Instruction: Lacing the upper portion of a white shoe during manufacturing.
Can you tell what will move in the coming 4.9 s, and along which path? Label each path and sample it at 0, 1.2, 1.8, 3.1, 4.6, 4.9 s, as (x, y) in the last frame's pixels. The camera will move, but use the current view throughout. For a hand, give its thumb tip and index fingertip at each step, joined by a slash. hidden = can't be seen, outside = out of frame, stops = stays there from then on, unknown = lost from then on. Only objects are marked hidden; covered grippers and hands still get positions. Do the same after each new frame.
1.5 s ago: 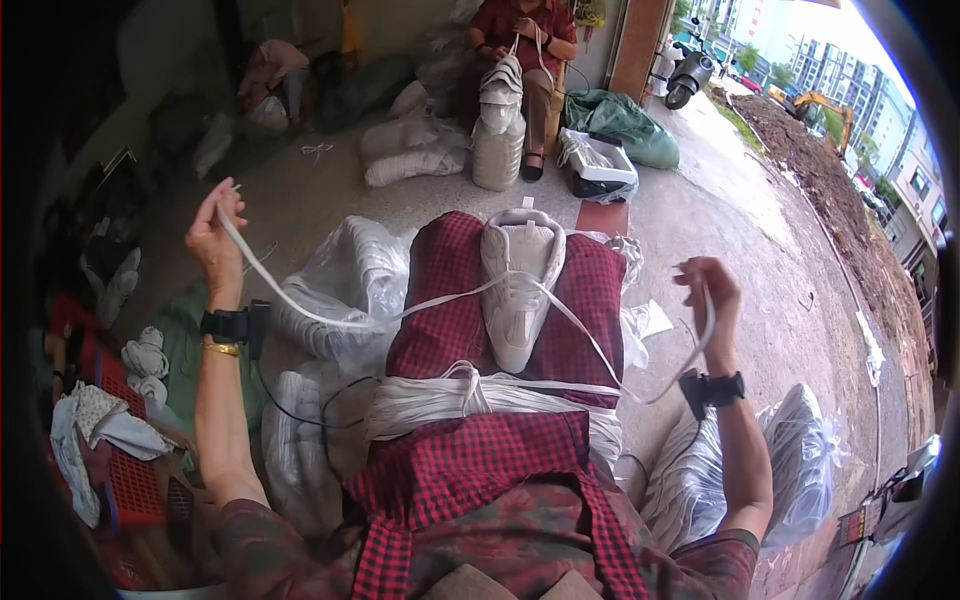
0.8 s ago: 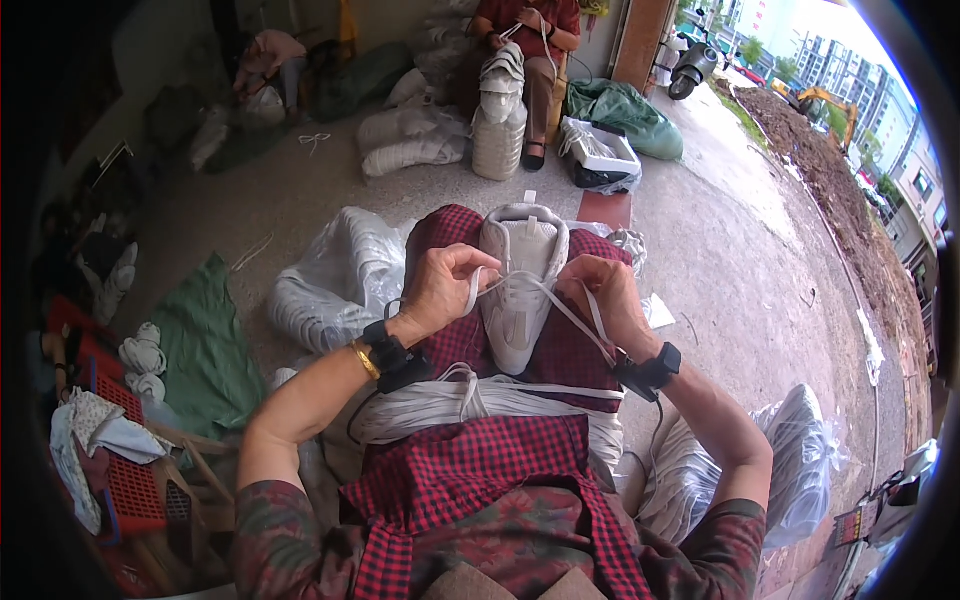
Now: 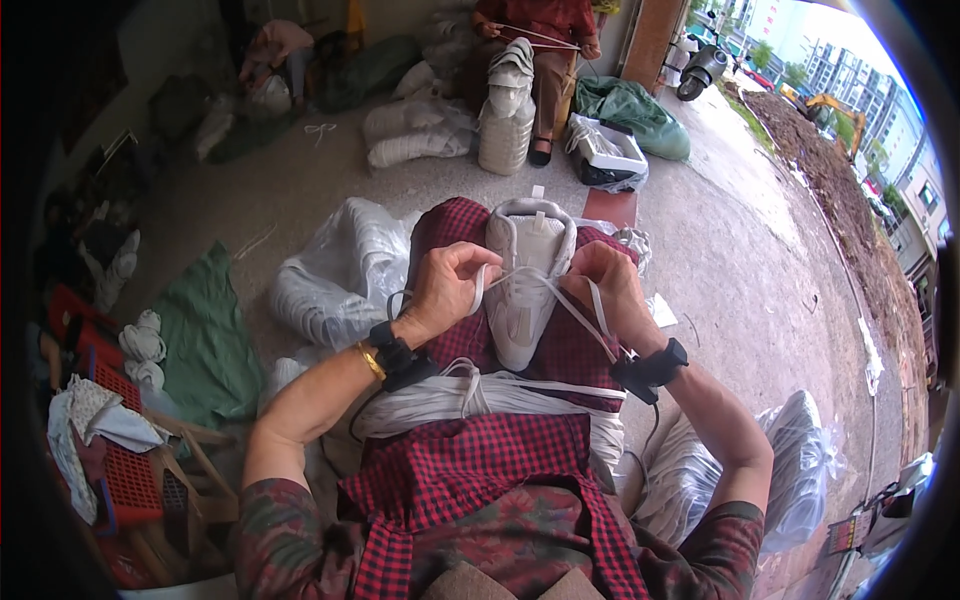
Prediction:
left hand: (495, 270)/(497, 263) (506, 266)/(518, 252) (516, 266)/(514, 255) (508, 257)/(515, 258) stops
right hand: (570, 281)/(576, 276) (566, 280)/(572, 253) (582, 271)/(568, 274) (562, 251)/(550, 249) (538, 250)/(531, 236) (534, 217)/(544, 209)

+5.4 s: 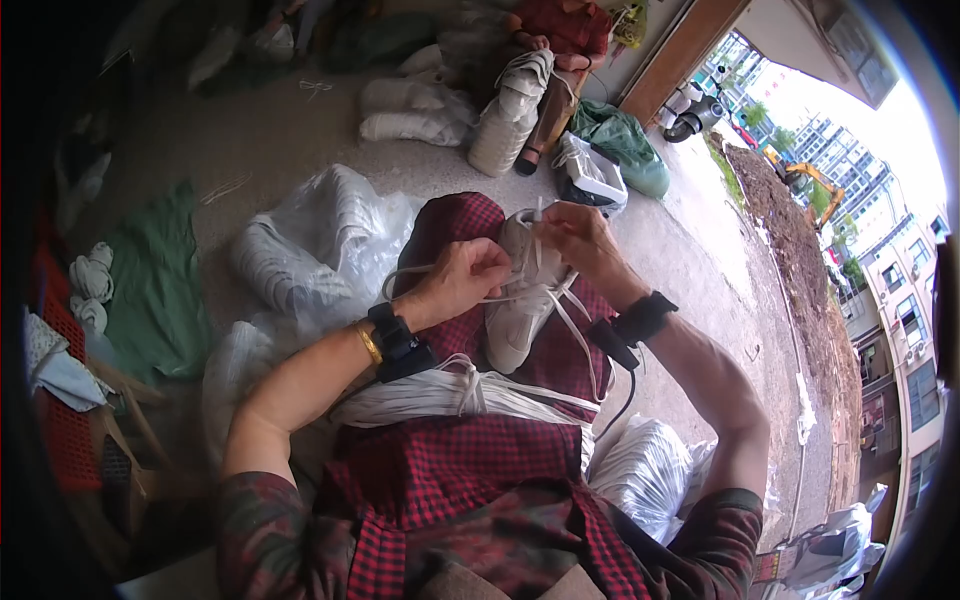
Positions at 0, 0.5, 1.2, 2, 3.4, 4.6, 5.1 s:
left hand: (506, 273)/(504, 271) (515, 286)/(522, 276) (508, 266)/(515, 260) (506, 259)/(506, 257) (527, 264)/(533, 259) (497, 259)/(487, 244) (352, 193)/(348, 185)
right hand: (529, 237)/(532, 235) (531, 203)/(537, 196) (561, 262)/(560, 237) (533, 278)/(554, 234) (550, 283)/(549, 245) (587, 282)/(586, 279) (602, 281)/(605, 284)

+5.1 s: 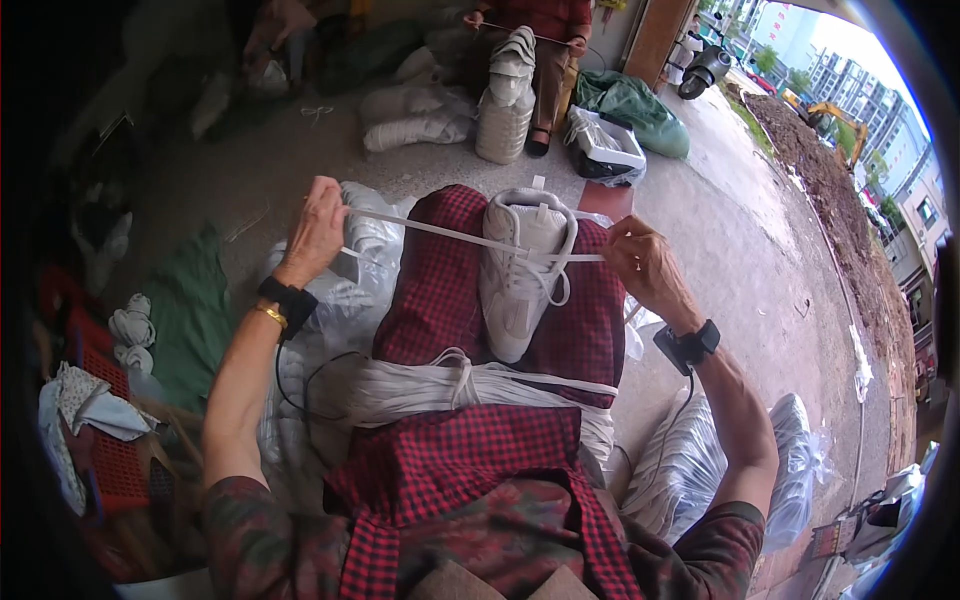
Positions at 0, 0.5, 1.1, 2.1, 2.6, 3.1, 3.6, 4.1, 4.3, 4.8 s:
left hand: (343, 207)/(338, 201) (376, 205)/(372, 201) (512, 280)/(500, 241) (518, 281)/(505, 243) (516, 279)/(503, 244) (462, 218)/(450, 221) (486, 243)/(487, 231) (518, 254)/(525, 239) (508, 254)/(509, 234) (523, 256)/(518, 244)
right hand: (606, 254)/(612, 256) (593, 265)/(597, 264) (543, 297)/(531, 291) (568, 288)/(555, 278) (566, 277)/(563, 260) (561, 277)/(557, 254) (573, 269)/(571, 254) (568, 250)/(564, 243) (562, 246)/(561, 242) (545, 238)/(546, 234)

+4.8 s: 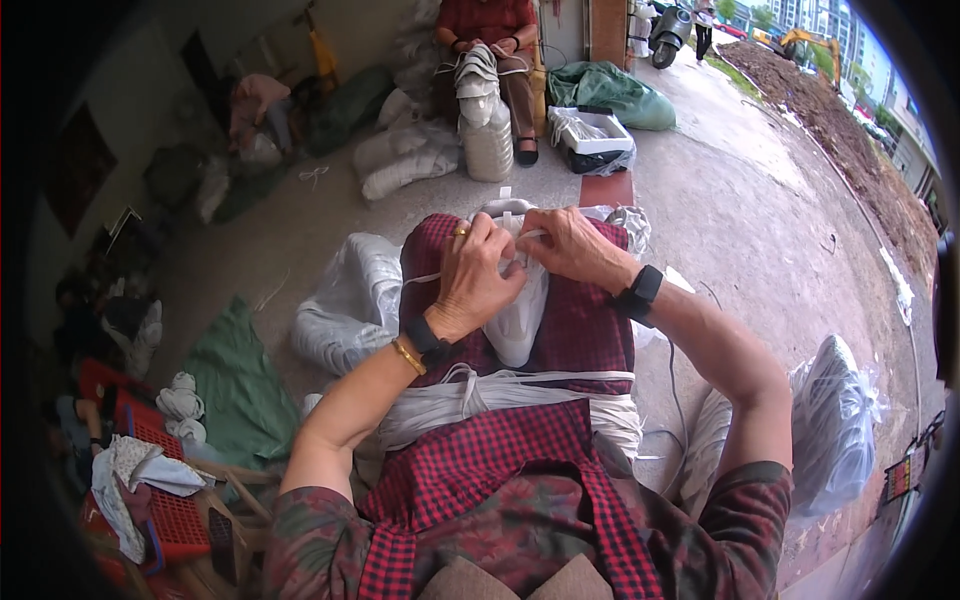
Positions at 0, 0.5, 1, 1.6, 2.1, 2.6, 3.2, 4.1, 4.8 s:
flat white shoelace: (522, 252) (527, 251) (522, 254) (511, 266) (509, 264) (489, 272) (510, 263) stops
left hand: (510, 266)/(501, 255) (517, 278)/(514, 269) (499, 278)/(502, 267) (466, 271)/(471, 253) (345, 259)/(346, 251) (163, 276)/(161, 264) (424, 222)/(435, 210) (475, 265)/(479, 256) (491, 265)/(493, 253)
right hand: (526, 243)/(528, 239) (527, 246)/(532, 238) (525, 249)/(527, 241) (570, 265)/(571, 260) (685, 228)/(679, 224) (864, 217)/(862, 206) (575, 244)/(576, 242) (551, 260)/(559, 256) (548, 263)/(554, 250)

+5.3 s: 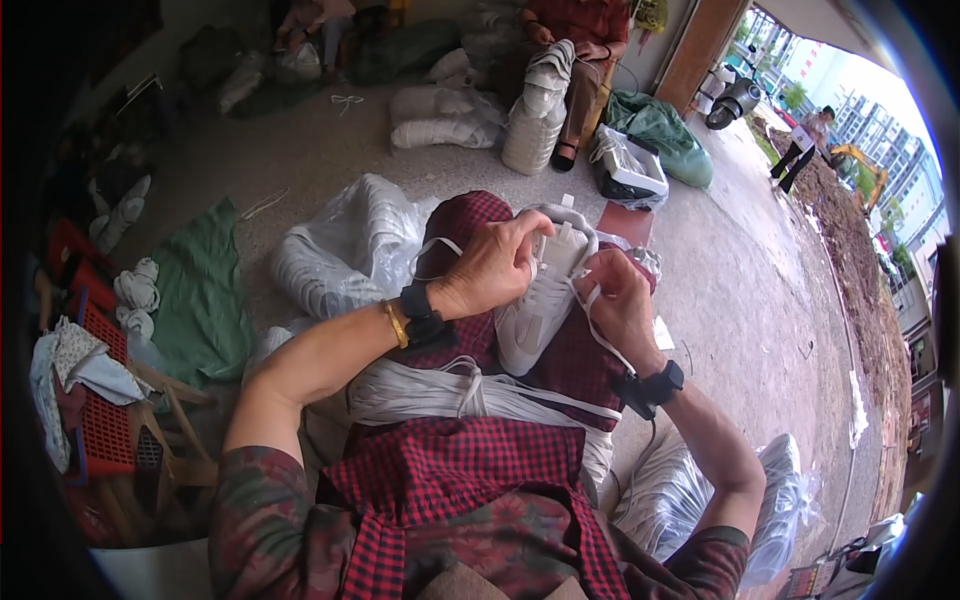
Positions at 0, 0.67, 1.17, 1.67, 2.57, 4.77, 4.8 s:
flat white shoelace: (550, 277) (544, 286) (544, 284) (558, 274) (574, 240) (544, 266) (547, 266)
left hand: (526, 255)/(542, 228) (506, 252)/(521, 248) (532, 258)/(525, 258) outside outside (500, 223)/(507, 211) (500, 223)/(504, 213)
right hand: (578, 283)/(588, 270) (591, 285)/(578, 277) (570, 250)/(573, 253) outside (634, 169)/(608, 190) (607, 259)/(611, 271) (613, 258)/(616, 272)

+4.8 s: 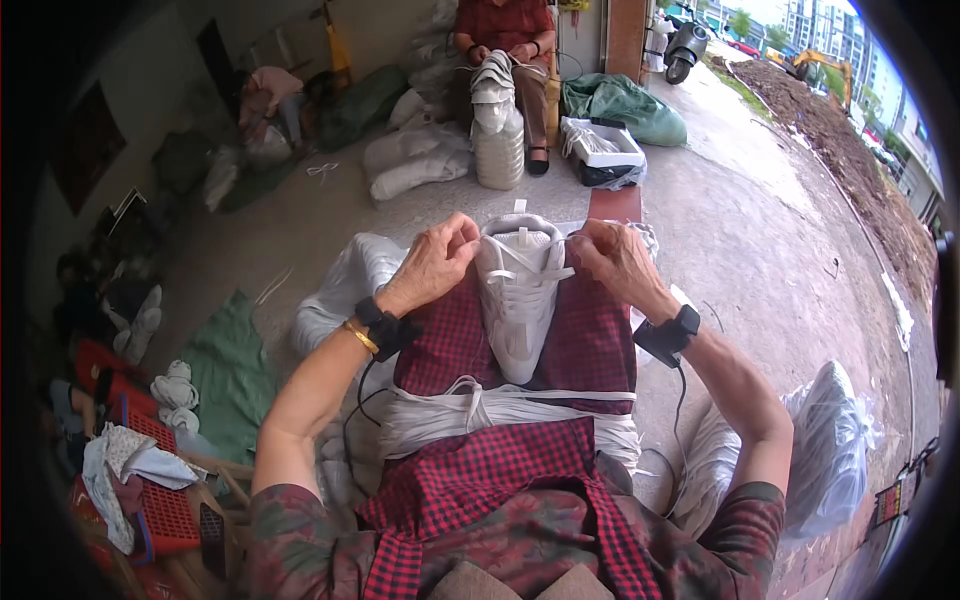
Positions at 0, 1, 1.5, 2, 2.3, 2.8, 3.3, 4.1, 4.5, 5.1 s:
left hand: (469, 245)/(471, 235) (412, 250)/(408, 228) (412, 254)/(419, 247) (202, 232)/(202, 218) (267, 231)/(273, 213) (488, 256)/(495, 247) (488, 270)/(490, 261) (490, 262)/(504, 246) (480, 266)/(492, 263) (533, 204)/(526, 216)
right hand: (582, 244)/(593, 256) (615, 259)/(609, 227) (642, 266)/(634, 258) (836, 236)/(835, 228) (725, 261)/(722, 248) (565, 275)/(570, 268) (555, 270)/(561, 253) (566, 275)/(552, 253) (562, 258)/(547, 256) (545, 150)/(544, 174)

